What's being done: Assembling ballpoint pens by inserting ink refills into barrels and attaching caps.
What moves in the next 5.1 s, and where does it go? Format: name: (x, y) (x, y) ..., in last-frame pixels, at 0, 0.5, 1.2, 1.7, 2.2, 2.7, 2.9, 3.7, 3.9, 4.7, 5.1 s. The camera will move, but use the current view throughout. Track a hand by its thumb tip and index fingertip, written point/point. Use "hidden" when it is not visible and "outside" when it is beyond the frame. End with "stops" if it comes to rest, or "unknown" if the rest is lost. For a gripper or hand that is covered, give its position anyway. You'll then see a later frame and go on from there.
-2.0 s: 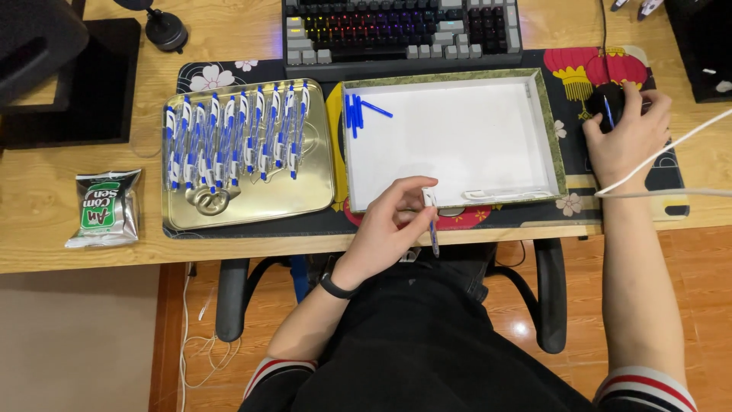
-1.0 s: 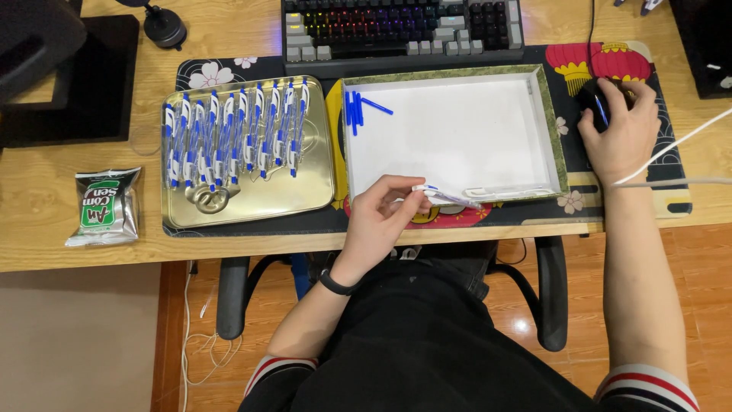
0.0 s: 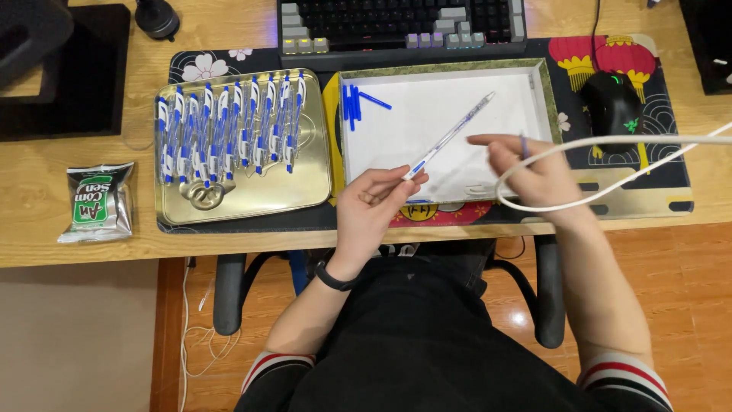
thin blue ink refill: (524, 147) (563, 103) (585, 97) (549, 52) (526, 63) (530, 108) (534, 134) (491, 131) (414, 97) (407, 92) (629, 118)
clear pen barrel with white clip: (451, 135) (525, 72) (567, 58) (533, 52) (515, 65) (499, 123) (501, 152) (505, 180) stops
thin blue ink refill: hidden (431, 155) (436, 149) (390, 174) (390, 181) (387, 199) stops
left hand: (413, 187)/(413, 173) (417, 190)/(422, 173) (400, 180)/(404, 167) (360, 176)/(361, 177) (408, 210)/(397, 194) (402, 209)/(389, 206) (403, 211)/(390, 207) (407, 211)/(400, 193) (404, 209)/(399, 192) (398, 208)/(392, 190) (289, 147)/(282, 136)
right hand: (495, 146)/(477, 141) (508, 89)/(496, 85) (513, 88)/(513, 90) (529, 73)/(549, 106) (516, 83)/(544, 113) (505, 137)/(504, 126) (512, 156)/(517, 160) (468, 146)/(472, 146) (412, 116)/(419, 111) (399, 96)/(409, 104) (625, 110)/(635, 88)

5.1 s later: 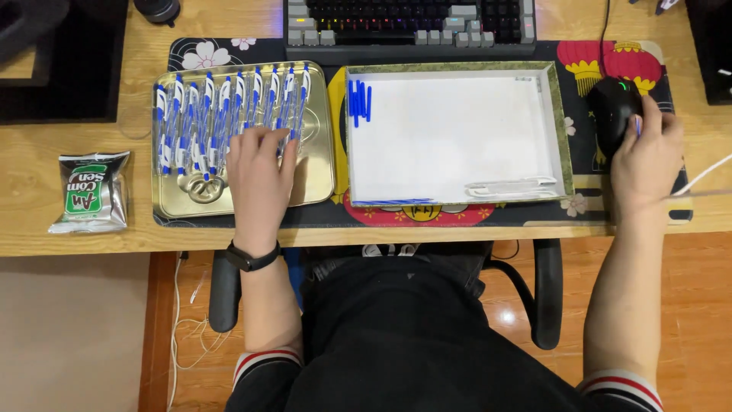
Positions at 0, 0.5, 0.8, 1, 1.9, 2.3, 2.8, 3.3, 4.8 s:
black computer mouse: (614, 114) (594, 107) (593, 109) (594, 109) (620, 114) (617, 113) (620, 115) (619, 114) (632, 120)
thin blue ink refill: (638, 126) (582, 129) (581, 130) (582, 130) (608, 125) (607, 126) (607, 126) (607, 126) (635, 131)
clear ballpoint pen with white clip: (282, 112) (285, 114) (284, 113) (284, 114) (270, 146) (278, 167) (295, 146) (307, 142) (319, 143)
left hand: (295, 144)/(288, 133) (301, 149)/(288, 140) (293, 145)/(286, 140) (297, 151)/(287, 152) (231, 140)/(239, 136) (266, 140)/(282, 136) (303, 144)/(312, 137) (315, 145)/(315, 118) (321, 150)/(323, 127)
right hand: (634, 117)/(646, 96) (580, 121)/(599, 85) (575, 124)/(594, 87) (579, 125)/(599, 83) (604, 122)/(637, 92) (604, 120)/(641, 82) (603, 122)/(638, 93) (604, 120)/(639, 87) (641, 119)/(662, 89)

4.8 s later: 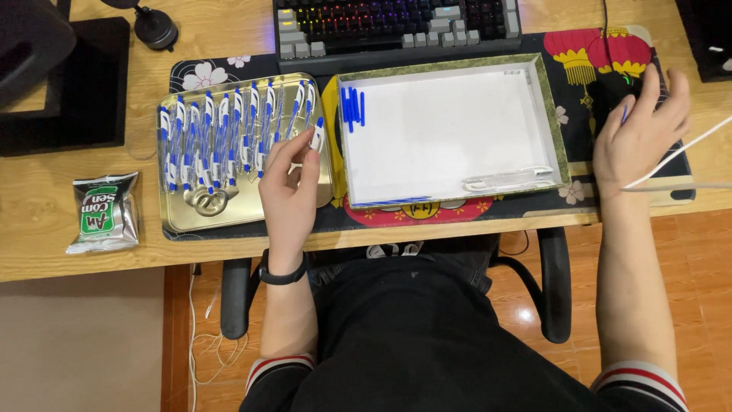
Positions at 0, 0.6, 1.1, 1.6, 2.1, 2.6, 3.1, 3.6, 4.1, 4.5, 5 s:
thin blue ink refill: (624, 114) (490, 233) (483, 230) (507, 206) (499, 214) (534, 158) (476, 159) (449, 172) (452, 171) (449, 168) (407, 168)
clear ballpoint pen with white clip: (313, 147) (421, 195) (424, 193) (438, 213) (445, 214) (454, 225) (454, 220) (454, 229) stops
blue pen plunger: hidden hidden hidden hidden (464, 209) (489, 168) hidden hidden hidden hidden hidden
left hand: (315, 153)/(316, 131) (418, 198)/(412, 182) (427, 201)/(422, 190) (442, 220)/(447, 202) (451, 225)/(449, 207) (458, 230)/(463, 220) (456, 229)/(461, 217) (460, 236)/(462, 225) stops
right hand: (629, 102)/(647, 71) (448, 208)/(432, 211) (440, 208)/(434, 201) (475, 204)/(449, 215) (455, 212)/(451, 201) (489, 163)/(483, 158) (475, 165)/(464, 158) (447, 179)/(434, 172) (448, 180)/(435, 173) (442, 175)/(431, 167) (404, 173)/(404, 166)

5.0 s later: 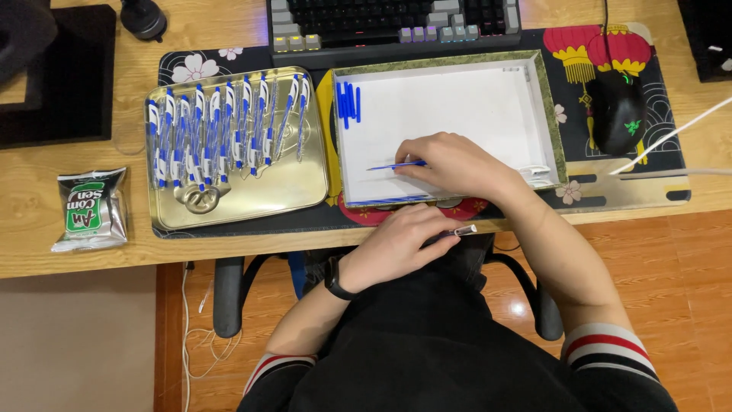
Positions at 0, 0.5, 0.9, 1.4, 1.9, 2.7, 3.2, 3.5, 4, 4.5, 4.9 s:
thin blue ink refill: (403, 165) (411, 143) (426, 135) (383, 85) (370, 112) (380, 108) (455, 157) (465, 141) (503, 103) (435, 140) (514, 67)
clear ballpoint pen with white clip: (453, 232) (452, 233) (452, 233) (454, 235) (452, 234) (447, 229) (410, 174) (419, 152) (456, 104) (407, 112) (512, 55)
blue pen plunger: hidden (424, 148) (405, 135) (384, 120) (365, 107) (358, 98) stops
left hand: (457, 242)/(461, 228) (457, 240)/(458, 228) (456, 240)/(459, 230) (456, 244)/(462, 231) (454, 243)/(457, 232) (448, 237)/(458, 224) (388, 179)/(386, 159) (383, 170)/(380, 152) (384, 169)/(386, 153) (382, 168)/(390, 150) (373, 174)/(379, 160)
right hand: (400, 171)/(400, 163) (412, 153)/(412, 145) (419, 141)/(415, 129) (387, 91)/(393, 86) (379, 121)/(386, 115) (379, 119)/(375, 110) (433, 175)/(412, 160) (415, 165)/(405, 155) (441, 113)/(434, 106) (403, 139)/(412, 149) (518, 81)/(543, 93)

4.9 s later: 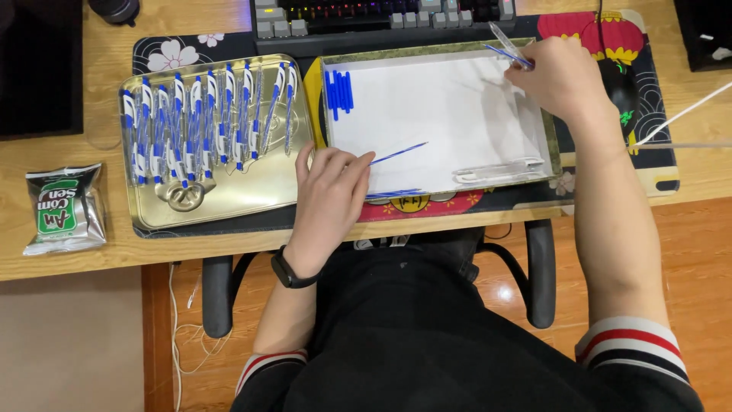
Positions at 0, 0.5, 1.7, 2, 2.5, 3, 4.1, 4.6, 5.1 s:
thin blue ink refill: (510, 57) (513, 43) (485, 111) (480, 123) (476, 133) (477, 140) (521, 133) (468, 178) (511, 211)
clear ballpoint pen with white clip: (508, 45) (516, 26) (504, 121) (496, 139) (495, 154) (496, 160) (504, 166) stops
thin blue ink refill: (397, 153) (396, 174) (389, 194) stops
clear ballpoint pen with white clip: (289, 108) (289, 108) (289, 108) (289, 108) (289, 108) (291, 105) (431, 151) (426, 193) (422, 199)
left hand: (366, 171)/(372, 156) (400, 198)/(386, 179) (395, 204)/(382, 200) (395, 205)/(383, 198) (352, 173)/(347, 157) (300, 146)/(295, 141) (374, 179)/(378, 154) (413, 199)/(427, 187) (422, 199)/(421, 184)
right hand: (514, 72)/(539, 85) (510, 52)/(527, 83) (490, 132)/(483, 112) (485, 137)/(477, 138) (480, 156)/(477, 143) (483, 161)/(484, 164) (468, 144)/(473, 121) (441, 187)/(440, 172) (474, 199)/(459, 195)

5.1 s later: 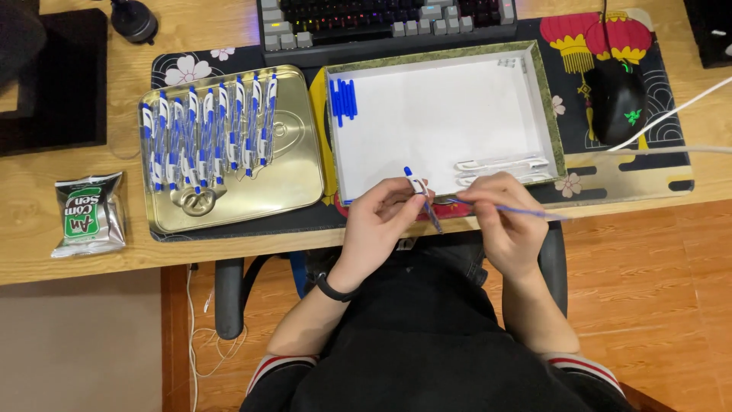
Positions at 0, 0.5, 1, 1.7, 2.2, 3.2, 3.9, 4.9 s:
thin blue ink refill: (509, 209) (465, 225) (486, 207) (496, 209) (543, 197) (361, 107) (380, 98) (507, 105)
clear ballpoint pen with white clip: (423, 199) (416, 193) (423, 202) (436, 214) (436, 231) (440, 223) (428, 212) (443, 117)
blue pen plunger: hidden hidden hidden (452, 211) (470, 205) (361, 92) (353, 95) (353, 95)
left hand: (422, 199)/(422, 185) (414, 194)/(412, 185) (428, 210)/(424, 192) (440, 222)/(441, 202) (446, 234)/(447, 224) (445, 232)/(450, 219) (433, 221)/(443, 191) (382, 170)/(383, 160)
right hand: (472, 198)/(458, 194) (430, 202)/(422, 193) (450, 202)/(435, 205) (439, 216)/(443, 200) (471, 196)/(467, 191) (384, 109)/(373, 105) (393, 104)/(383, 107) (438, 118)/(441, 106)

